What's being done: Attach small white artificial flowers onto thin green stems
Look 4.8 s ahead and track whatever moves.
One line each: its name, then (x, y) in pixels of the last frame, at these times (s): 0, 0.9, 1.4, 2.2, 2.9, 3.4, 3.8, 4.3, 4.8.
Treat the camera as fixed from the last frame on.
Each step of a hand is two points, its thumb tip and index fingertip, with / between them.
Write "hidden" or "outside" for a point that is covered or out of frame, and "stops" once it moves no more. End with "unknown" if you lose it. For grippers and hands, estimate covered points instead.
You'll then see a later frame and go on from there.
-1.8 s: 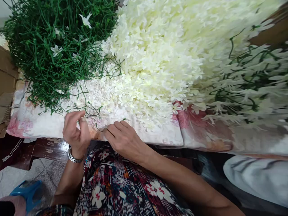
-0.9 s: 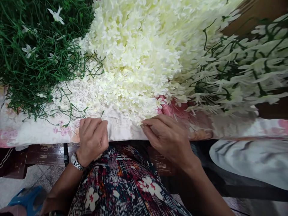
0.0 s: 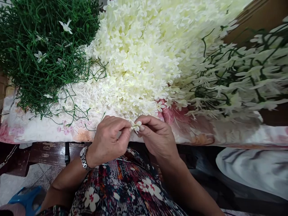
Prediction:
thin forked green stem: hidden (103, 119) (103, 119) (100, 122) (97, 120) (99, 119) (101, 119) (105, 140) (108, 139)
small white artificial flower: (136, 126) (126, 127) (128, 133) (123, 134) (118, 136) (122, 132) (121, 133) (119, 136) (118, 140)
left hand: (129, 128)/(132, 131) (122, 129)/(128, 121) (120, 132)/(124, 121) (113, 135)/(113, 140) (114, 138)/(117, 138) (99, 126)/(98, 130) (98, 124)/(98, 128) (98, 141)/(104, 140) (102, 141)/(107, 141)
right hand: (137, 127)/(137, 125) (133, 132)/(129, 129) (131, 135)/(129, 134) (120, 140)/(114, 137) (121, 139)/(117, 136) (125, 134)/(121, 132) (124, 135)/(121, 133) (122, 137)/(117, 137) (123, 141)/(117, 141)

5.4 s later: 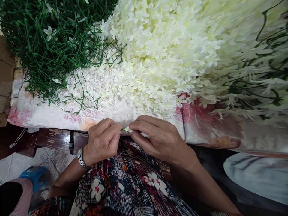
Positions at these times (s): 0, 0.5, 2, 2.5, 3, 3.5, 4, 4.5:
thin forked green stem: (122, 129) (124, 131) (106, 118) (111, 117) (111, 117) (108, 127) (113, 133) (115, 120)
small white artificial flower: (128, 129) (129, 130) (125, 127) (128, 129) (126, 127) (134, 134) (124, 140) (105, 150)
left hand: (118, 132)/(124, 129) (120, 131)/(123, 135) (119, 128)/(122, 130) (120, 131)/(126, 130) (121, 128)/(125, 130) (104, 129)/(105, 119) (106, 121)/(109, 122) (117, 120)/(120, 119)
right hand: (133, 131)/(129, 131) (134, 131)/(130, 132) (129, 132)/(125, 126) (133, 132)/(129, 132) (131, 128)/(127, 130) (140, 134)/(135, 134) (133, 143)/(129, 137) (145, 116)/(145, 118)

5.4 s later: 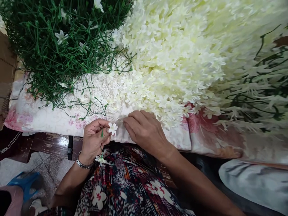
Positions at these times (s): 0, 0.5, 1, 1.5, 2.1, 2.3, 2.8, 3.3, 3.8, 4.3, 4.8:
thin forked green stem: (102, 138) (111, 142) (117, 145) (118, 146) (119, 145) (121, 143) (131, 144) (135, 134) stops
small white artificial flower: (101, 160) (108, 158) hidden hidden (115, 160) (116, 161) (120, 161) (124, 161) (122, 164) (125, 156) (125, 154)
small white artificial flower: (112, 128) (121, 136) (125, 137) (125, 139) (128, 137) (130, 135) (137, 137) (152, 137) (145, 137) (142, 134) (139, 134)
left hand: (111, 129)/(111, 127) (119, 136)/(120, 133) (121, 137)/(126, 134) (120, 138)/(127, 136) (125, 137)/(128, 135) (128, 135)/(130, 133) (131, 138)/(140, 134) (134, 133)/(135, 134) (131, 130)/(131, 132) (136, 134)/(135, 136) (136, 134)/(136, 135)
right hand: (129, 122)/(127, 123) (129, 138)/(124, 138) (133, 139)/(128, 138) (130, 141)/(127, 140) (133, 140)/(128, 138) (134, 138)/(131, 135) (142, 136)/(139, 136) (156, 137)/(155, 139) (148, 138)/(148, 139) (147, 139)/(145, 138) (144, 138)/(141, 136)

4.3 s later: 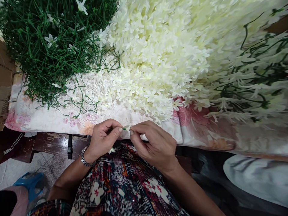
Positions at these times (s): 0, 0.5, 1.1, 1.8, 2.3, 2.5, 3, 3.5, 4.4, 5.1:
thin forked green stem: (122, 128) (121, 128) (119, 126) (118, 125) (117, 127) (118, 127) (117, 125) (115, 126) (117, 126) (118, 130)
small white artificial flower: (129, 128) (125, 129) (123, 126) (120, 125) (120, 126) (121, 126) (120, 126) (119, 126) (119, 126) hidden
left hand: (123, 129)/(123, 131) (123, 129)/(124, 129) (121, 126)/(123, 129) (118, 125)/(122, 129) (118, 128)/(121, 132) (118, 128)/(122, 133) (117, 126)/(120, 134) (113, 125)/(116, 131) (118, 126)/(119, 133) (110, 119)/(113, 115)
right hand: (134, 133)/(131, 132) (131, 132)/(127, 131) (127, 128)/(124, 129) (125, 127)/(121, 127) (125, 130)/(121, 130) (126, 129)/(122, 129) (124, 127)/(120, 127) (128, 132)/(124, 124) (125, 129)/(120, 129) (128, 135)/(122, 134)

